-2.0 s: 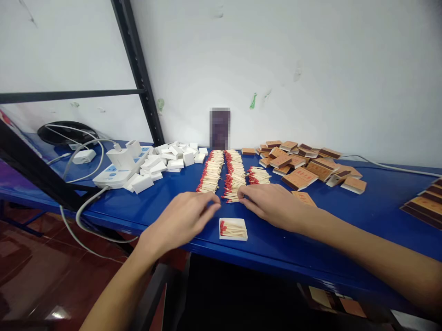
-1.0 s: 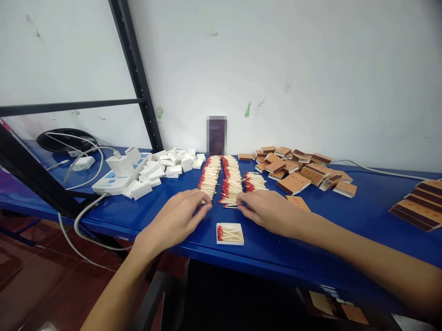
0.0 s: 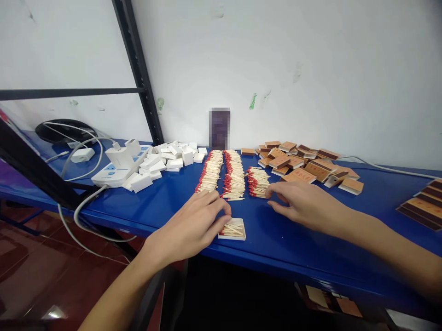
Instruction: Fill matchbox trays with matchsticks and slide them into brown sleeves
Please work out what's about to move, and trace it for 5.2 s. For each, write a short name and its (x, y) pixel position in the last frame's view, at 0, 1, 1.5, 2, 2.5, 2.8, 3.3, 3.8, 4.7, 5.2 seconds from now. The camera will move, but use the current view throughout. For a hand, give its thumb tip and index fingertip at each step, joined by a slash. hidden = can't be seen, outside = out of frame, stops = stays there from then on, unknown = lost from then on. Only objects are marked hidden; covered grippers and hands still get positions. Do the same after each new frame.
white matchbox tray: (233, 229) (233, 229) (233, 229) (228, 227) (241, 223) (243, 223) (244, 224) (245, 223) (253, 224) (254, 227)
red-tipped matchstick: hidden (237, 201) (237, 204) (236, 224) hidden hidden hidden hidden hidden hidden
left hand: (230, 214)/(227, 221) (230, 195)/(226, 200) (227, 205)/(223, 209) (235, 228)/(223, 222) (237, 232)/(234, 227) (244, 231)/(242, 218) (252, 219)/(250, 215) (238, 227)/(229, 223) (228, 204)/(231, 201) (230, 204)/(230, 199)
right hand: (271, 201)/(270, 201) (262, 218)/(268, 225) (259, 215)/(254, 216) (258, 209)/(262, 216) (262, 212)/(267, 219) (263, 219)/(265, 223) (268, 219)/(271, 224) (258, 224)/(256, 218) (263, 234)/(260, 223) (269, 211)/(269, 216)

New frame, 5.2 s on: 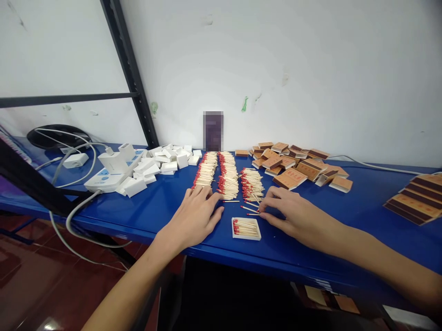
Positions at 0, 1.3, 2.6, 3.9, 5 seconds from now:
left hand: (223, 207)/(224, 201) (235, 212)/(236, 211) (222, 201)/(221, 204) (218, 196)/(217, 199) (253, 236)/(256, 221)
right hand: (261, 211)/(262, 217) (254, 206)/(258, 213) (254, 209)/(257, 217) (262, 199)/(267, 208) (268, 213)/(273, 220)

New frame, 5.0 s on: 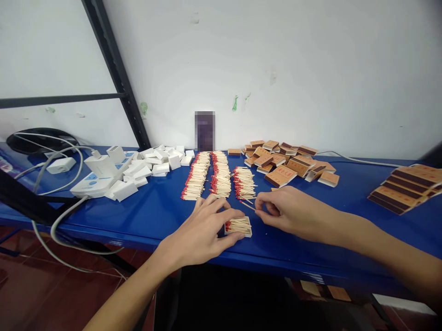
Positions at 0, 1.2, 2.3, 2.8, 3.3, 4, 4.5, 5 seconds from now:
left hand: (245, 236)/(248, 220) (230, 215)/(227, 220) (216, 199)/(218, 199) (215, 196)/(213, 199) (233, 217)/(233, 220) (224, 225)/(227, 209) (230, 235)/(232, 216) (229, 234)/(235, 227)
right hand: (260, 212)/(265, 218) (252, 202)/(257, 206) (256, 207)/(262, 214) (259, 198)/(262, 203) (258, 198)/(262, 204) (245, 231)/(242, 222) (248, 228)/(246, 221) (248, 233)/(237, 222)

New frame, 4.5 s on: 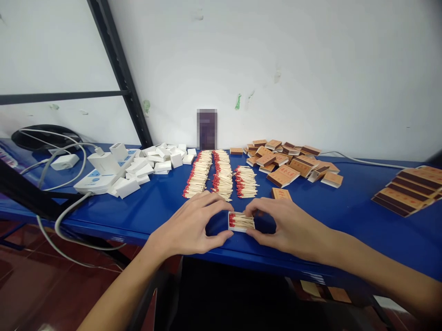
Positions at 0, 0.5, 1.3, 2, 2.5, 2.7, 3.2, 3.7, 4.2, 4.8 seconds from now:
brown matchbox sleeve: (282, 195) (282, 195) (282, 195) (282, 195) (285, 207) (279, 221) (275, 220) (271, 219) (267, 218) (265, 217)
left hand: (231, 233)/(233, 214) (230, 232)/(236, 225) (231, 235)/(239, 215) (232, 237)/(239, 216) (229, 227)/(239, 221) (229, 228)/(238, 225) (229, 231)/(236, 213) (229, 234)/(232, 216) (230, 234)/(237, 223) (229, 233)/(240, 220)
right hand: (249, 227)/(247, 219) (249, 232)/(238, 220) (248, 229)/(238, 228) (249, 226)/(252, 228) (285, 222)/(274, 208) (284, 234)/(268, 220) (246, 224)/(242, 225) (240, 224)/(241, 227) (250, 218)/(249, 220) (268, 238)/(269, 245)

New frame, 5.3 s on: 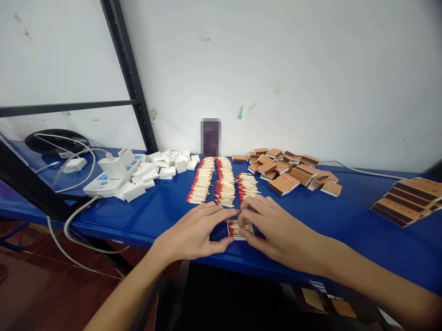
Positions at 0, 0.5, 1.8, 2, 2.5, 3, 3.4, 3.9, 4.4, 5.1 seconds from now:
brown matchbox sleeve: (267, 226) (266, 228) (264, 228) (262, 230) (256, 230) (257, 256) (434, 209) (414, 207) (420, 192) hidden
white matchbox tray: (134, 192) (134, 192) (134, 192) (134, 192) (134, 192) (134, 192) (134, 192) (145, 183) (148, 182) (230, 230)
brown matchbox sleeve: (284, 184) (284, 184) (284, 184) (284, 184) (284, 184) (284, 184) (284, 184) (284, 184) (284, 184) (292, 203)
left hand: (231, 239)/(241, 214) (230, 238)/(240, 216) (228, 237)/(242, 225) (227, 237)/(244, 227) (233, 240)/(247, 213) (243, 272)/(253, 225) (160, 184)/(155, 173) (149, 187)/(145, 177) (150, 182)/(149, 177) (226, 246)/(240, 249)
right hand: (247, 227)/(246, 232) (272, 239)/(258, 221) (263, 237)/(257, 226) (262, 239)/(257, 227) (254, 243)/(250, 230) (258, 274)/(242, 249) (413, 208)/(422, 202) (402, 209)/(403, 204) (348, 204)/(340, 197) (292, 213)/(282, 203)

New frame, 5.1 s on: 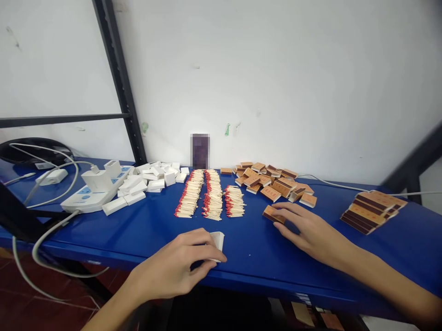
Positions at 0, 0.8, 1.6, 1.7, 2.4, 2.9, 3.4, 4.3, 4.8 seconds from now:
red-tipped matchstick: hidden hidden hidden hidden hidden (213, 217) (212, 218) (219, 231) hidden
left hand: (213, 262)/(226, 265) (203, 242)/(211, 242) (182, 216)/(180, 221) (184, 217)/(181, 222) (178, 203)/(184, 208) (180, 216)/(182, 222) (183, 217)/(182, 221) (185, 215)/(183, 220) (218, 239)/(217, 238)
right hand: (275, 225)/(266, 215) (241, 215)/(241, 220) (225, 243)/(227, 244) (231, 228)/(235, 233) (230, 238)/(236, 243) (221, 221)/(224, 225) (220, 222)/(221, 227) (232, 240)/(238, 245) (222, 229)/(219, 237)

